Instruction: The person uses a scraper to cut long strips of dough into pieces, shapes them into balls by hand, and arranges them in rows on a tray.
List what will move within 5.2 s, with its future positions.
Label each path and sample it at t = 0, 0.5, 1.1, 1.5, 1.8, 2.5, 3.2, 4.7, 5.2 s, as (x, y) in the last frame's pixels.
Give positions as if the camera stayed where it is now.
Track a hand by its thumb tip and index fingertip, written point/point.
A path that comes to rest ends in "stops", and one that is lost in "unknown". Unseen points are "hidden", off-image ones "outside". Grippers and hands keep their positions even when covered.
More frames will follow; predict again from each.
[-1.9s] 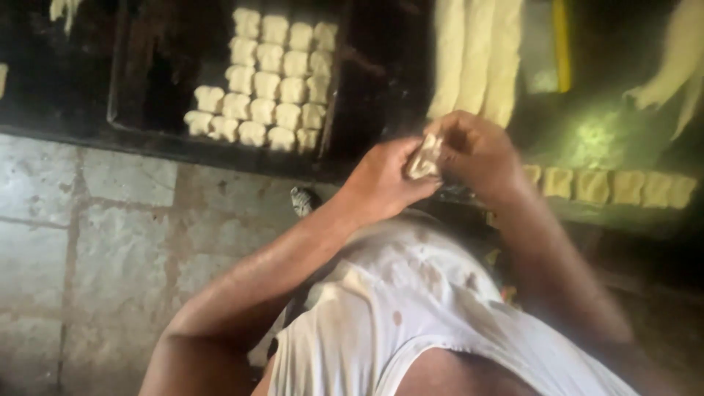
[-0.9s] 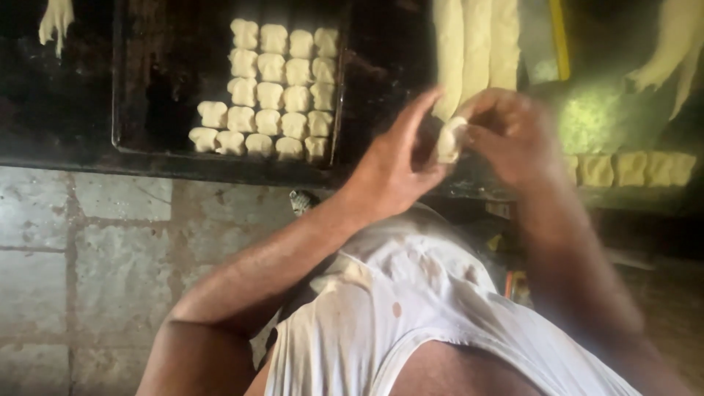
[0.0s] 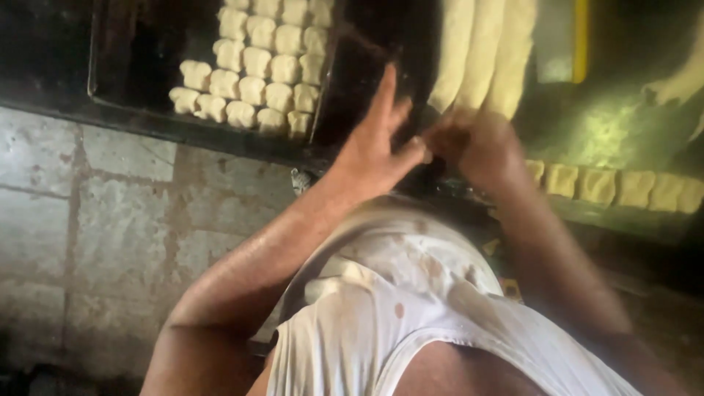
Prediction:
small dough piece: (425, 150) (415, 155) (326, 108) (251, 67) stops
small dough piece: (532, 174) (532, 174) (532, 174) (532, 174) (532, 174) (480, 138) (468, 139) (443, 128) (442, 129)
left hand: (416, 145)/(390, 73) (215, 116)/(201, 88) (240, 91)/(236, 75) (283, 79)/(296, 79) (286, 60)/(280, 40) (449, 147)/(450, 139) (457, 158)/(454, 155) (442, 140)/(449, 120) (424, 132)/(405, 79)
right hand: (441, 132)/(434, 127) (430, 152)/(430, 146) (308, 71)/(292, 58) (522, 100)/(508, 91) (605, 166)/(600, 156) (572, 122)/(566, 131) (467, 136)/(467, 124) (451, 160)/(465, 155) (441, 126)/(439, 114)

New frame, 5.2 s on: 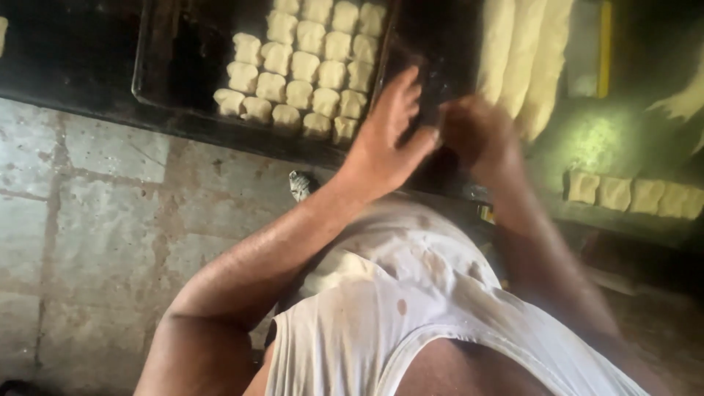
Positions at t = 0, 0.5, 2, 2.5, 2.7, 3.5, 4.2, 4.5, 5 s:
small dough piece: (450, 134) (452, 135) hidden (268, 35) stops
small dough piece: hidden hidden (592, 186) (495, 145) (468, 140) (465, 152) (498, 155) (503, 161) (474, 148)
left hand: (429, 135)/(414, 78) (267, 85)/(258, 54) (367, 25)/outside (479, 157)/(477, 149) (454, 153)/(452, 138) (466, 167)/(467, 154) (479, 145)/(473, 136) (497, 170)/(484, 151) (473, 152)/(478, 147)
right hand: (445, 130)/(444, 118) (457, 135)/(459, 129) (616, 191)/(616, 177) (574, 153)/(581, 144) (593, 132)/(606, 120) (466, 144)/(471, 129) (492, 157)/(488, 147) (498, 153)/(500, 142) (480, 171)/(486, 167)

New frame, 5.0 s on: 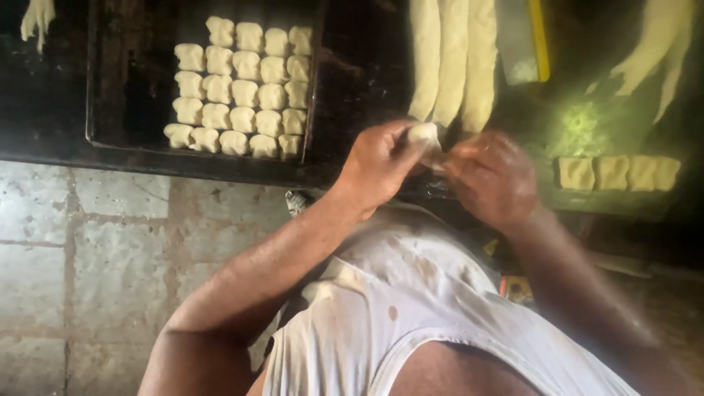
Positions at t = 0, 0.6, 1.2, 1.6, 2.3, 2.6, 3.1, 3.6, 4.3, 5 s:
small dough piece: (426, 140) (404, 152) (237, 43) (232, 27) stops
small dough piece: (576, 173) (576, 173) (576, 173) (576, 173) (576, 173) (584, 179) (422, 132) (421, 143) (393, 142) (395, 129)
left hand: (431, 144)/(438, 138) (309, 118)/(297, 74) (181, 117)/(159, 89) (235, 32)/(239, 27) (238, 17)/outside (366, 90)/(364, 69) (412, 150)/(415, 137) (410, 155)/(412, 145) (395, 135)/(396, 123) (404, 141)/(415, 122)
right hand: (444, 163)/(447, 158) (424, 152)/(421, 147) (264, 36)/(280, 27) (313, 25)/(314, 22) (617, 180)/(623, 170) (573, 193)/(583, 181) (588, 106)/(618, 88) (439, 160)/(432, 145) (412, 157)/(412, 146) (411, 161)/(422, 146)

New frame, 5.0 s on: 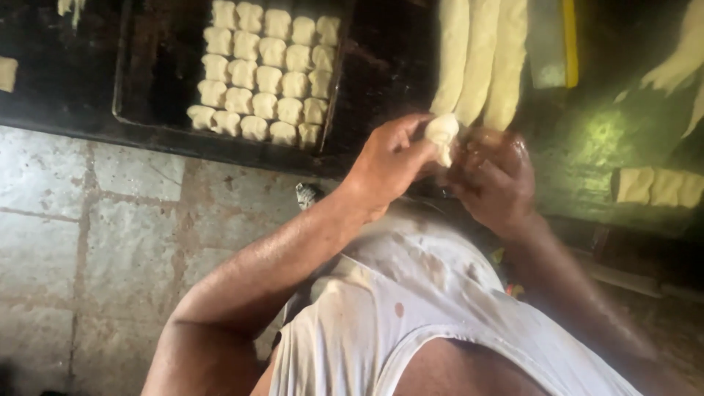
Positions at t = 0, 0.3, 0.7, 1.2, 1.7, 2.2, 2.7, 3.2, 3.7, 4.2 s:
small dough piece: (442, 135) (434, 139) (416, 146) (402, 151) (316, 133) (179, 105) stops
small dough piece: (634, 185) (634, 185) (634, 185) (634, 185) (639, 188) (643, 190) (647, 192) (466, 157) (466, 149) (444, 145)
left hand: (438, 146)/(448, 127) (435, 142)/(440, 131) (411, 135)/(392, 82) (193, 115)/(184, 94) (217, 123)/(210, 106) (238, 133)/(247, 133) (314, 67)/(322, 36) (466, 159)/(471, 151) (447, 148)/(451, 141) (443, 149)/(449, 138)
right hand: (441, 167)/(456, 152) (445, 158)/(452, 156) (439, 148)/(433, 138) (445, 146)/(443, 138) (262, 120)/(261, 112) (483, 82)/(474, 78) (673, 189)/(678, 177) (484, 160)/(483, 142) (470, 152)/(470, 141) (461, 141)/(470, 141)

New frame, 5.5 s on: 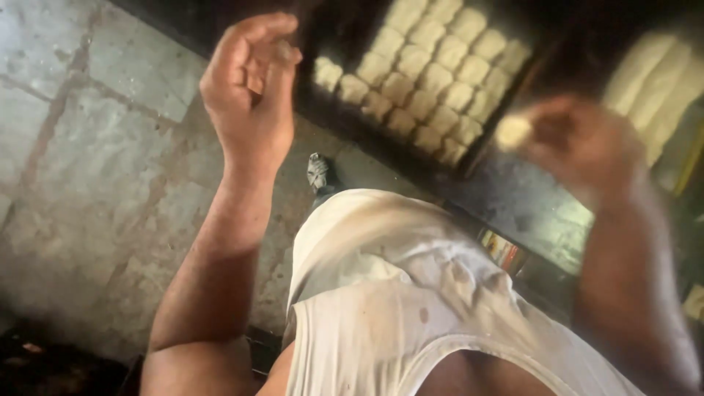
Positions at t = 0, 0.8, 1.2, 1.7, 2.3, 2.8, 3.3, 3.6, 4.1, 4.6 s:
small dough piece: (513, 132) (268, 28) stops
small dough piece: hidden hidden hidden (689, 277) (639, 205) (680, 222) (665, 208) (628, 192) (602, 180) (643, 196)
left hand: (291, 51)/(289, 33) (297, 82)/(297, 67) (356, 75)/(347, 73) (524, 124)/(521, 119) (547, 175)/(547, 177) (571, 205)/(563, 200) (565, 198)/(577, 179) (543, 182)/(553, 164) (533, 169)/(538, 151) (554, 181)/(564, 165)
right hand: (514, 149)/(523, 127) (342, 52)/(347, 34) (592, 151)/(588, 140) (665, 283)/(682, 281) (549, 206)/(580, 189) (575, 201)/(583, 180) (584, 215)/(580, 197) (587, 192)/(587, 183) outside (550, 205)/(580, 191)

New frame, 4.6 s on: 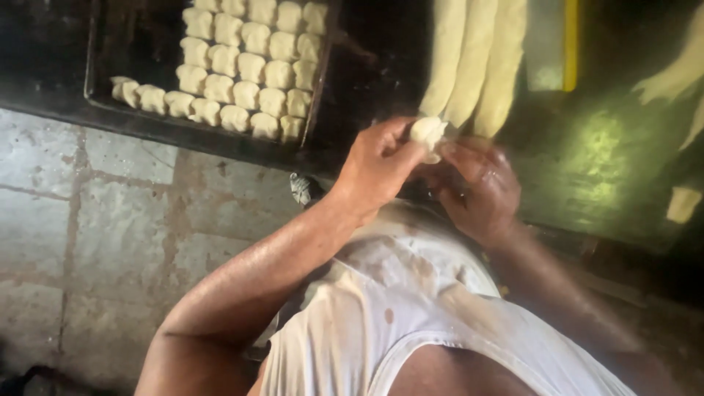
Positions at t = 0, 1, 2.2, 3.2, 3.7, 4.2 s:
small dough piece: (428, 135) (430, 158) (240, 86) stops
small dough piece: (683, 205) (683, 205) hidden (458, 165) (402, 145) (413, 156)
left hand: (426, 144)/(437, 125) (292, 106)/(288, 79) (262, 116)/(283, 100) (446, 175)/(452, 162) (388, 155)/(390, 134) (413, 175)/(418, 170)
right hand: (438, 168)/(444, 146) (456, 158)/(466, 154) (501, 122)/(492, 115) (513, 167)/(510, 164) (560, 143)/(566, 127) (428, 157)/(432, 137)

